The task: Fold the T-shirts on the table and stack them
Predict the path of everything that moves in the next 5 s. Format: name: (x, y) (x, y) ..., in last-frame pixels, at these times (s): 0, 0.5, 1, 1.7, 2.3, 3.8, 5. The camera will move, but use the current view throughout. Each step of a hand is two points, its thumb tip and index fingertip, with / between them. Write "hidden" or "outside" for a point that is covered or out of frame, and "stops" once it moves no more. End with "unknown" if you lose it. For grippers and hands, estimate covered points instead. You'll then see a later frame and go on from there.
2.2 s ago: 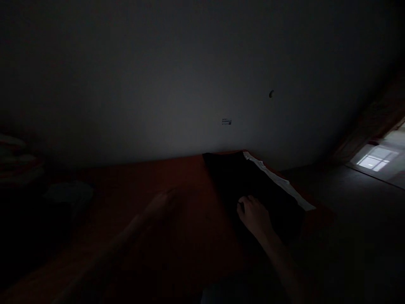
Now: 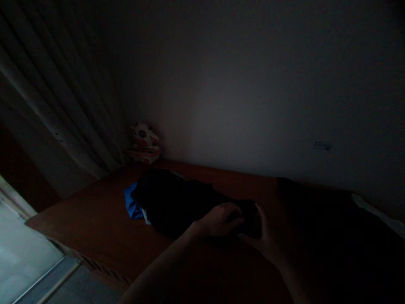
black T-shirt with chest logo: (193, 205) (201, 204) (229, 216) (232, 217) (227, 223) (217, 223) (217, 215)
crumpled gray garment: (147, 215) (147, 215) (158, 186) (141, 181) stops
left hand: (243, 221)/(242, 217) (205, 250)/(203, 250) (174, 207)/(177, 198) (207, 208)/(204, 199) (202, 206)/(201, 203) (198, 193)/(196, 198) (180, 176)/(182, 172)
right hand: (242, 231)/(255, 204) (254, 212)/(251, 206) (261, 213)/(277, 206) (268, 220)/(276, 216) (266, 215)/(272, 234) (220, 219)/(221, 214) (250, 193)/(254, 190)

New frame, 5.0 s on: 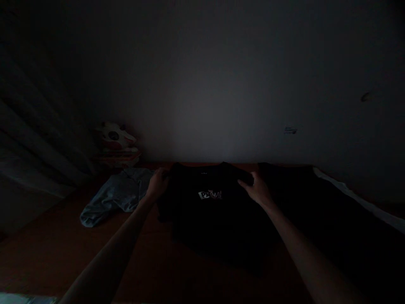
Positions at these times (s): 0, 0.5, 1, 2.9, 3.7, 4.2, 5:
black T-shirt with chest logo: (214, 211) (220, 218) (215, 202) (221, 197) (216, 214) (216, 220) (219, 222)
left hand: (168, 178)/(170, 173) (153, 209)/(162, 209) (173, 161)/(172, 152) (170, 194)/(177, 194) (158, 222)/(162, 214) (183, 233)/(183, 215) (186, 204)/(184, 200)
right hand: (240, 183)/(243, 179) (277, 226)/(277, 225) unknown

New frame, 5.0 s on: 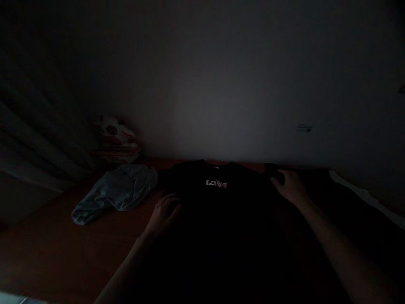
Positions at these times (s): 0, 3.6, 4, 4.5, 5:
black T-shirt with chest logo: (216, 226) (218, 235) (219, 240) (215, 238) (212, 236)
left hand: (180, 206)/(180, 201) (153, 213)/(153, 210) (153, 254)/(161, 233) (161, 187)/(158, 190) (152, 184)/(150, 184)
right hand: (273, 179)/(275, 176) (302, 241)/(303, 242) (293, 286)/(281, 260) (237, 213)/(237, 217) (241, 207)/(240, 210)

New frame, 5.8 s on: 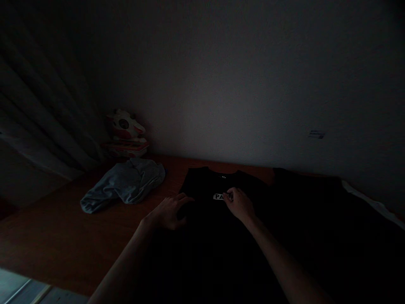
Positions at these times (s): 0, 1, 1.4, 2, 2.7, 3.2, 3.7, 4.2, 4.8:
black T-shirt with chest logo: (215, 235) (219, 235) (218, 232) (219, 231) (218, 232) (220, 235) (220, 232) (219, 229) (217, 226)
left hand: (185, 219)/(195, 202) (193, 193)/(196, 187) (203, 182)/(202, 175) (214, 197)/(213, 188) (217, 201)/(215, 191) stops
right hand: (226, 193)/(227, 194) (217, 210)/(218, 200) (225, 202)/(224, 199) (239, 193)/(235, 194) (286, 193)/(294, 195) (282, 184)/(286, 180) (272, 214)/(267, 213) (275, 221)/(268, 214) (271, 213)/(269, 216)

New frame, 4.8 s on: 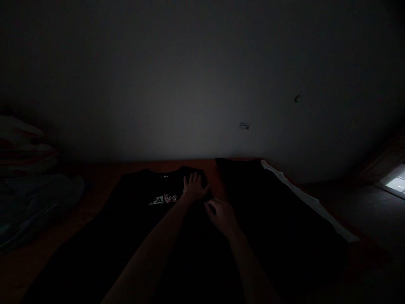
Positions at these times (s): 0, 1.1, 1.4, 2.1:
black T-shirt with chest logo: (155, 236) (155, 255) (153, 257) (151, 263)
left hand: (210, 184)/(201, 176) (100, 241)/(105, 233) (59, 280)/(60, 267) (20, 293)/(33, 281)
right hand: (206, 206)/(205, 209) (204, 218)/(202, 209) (221, 254)/(222, 243) (242, 272)/(242, 260)

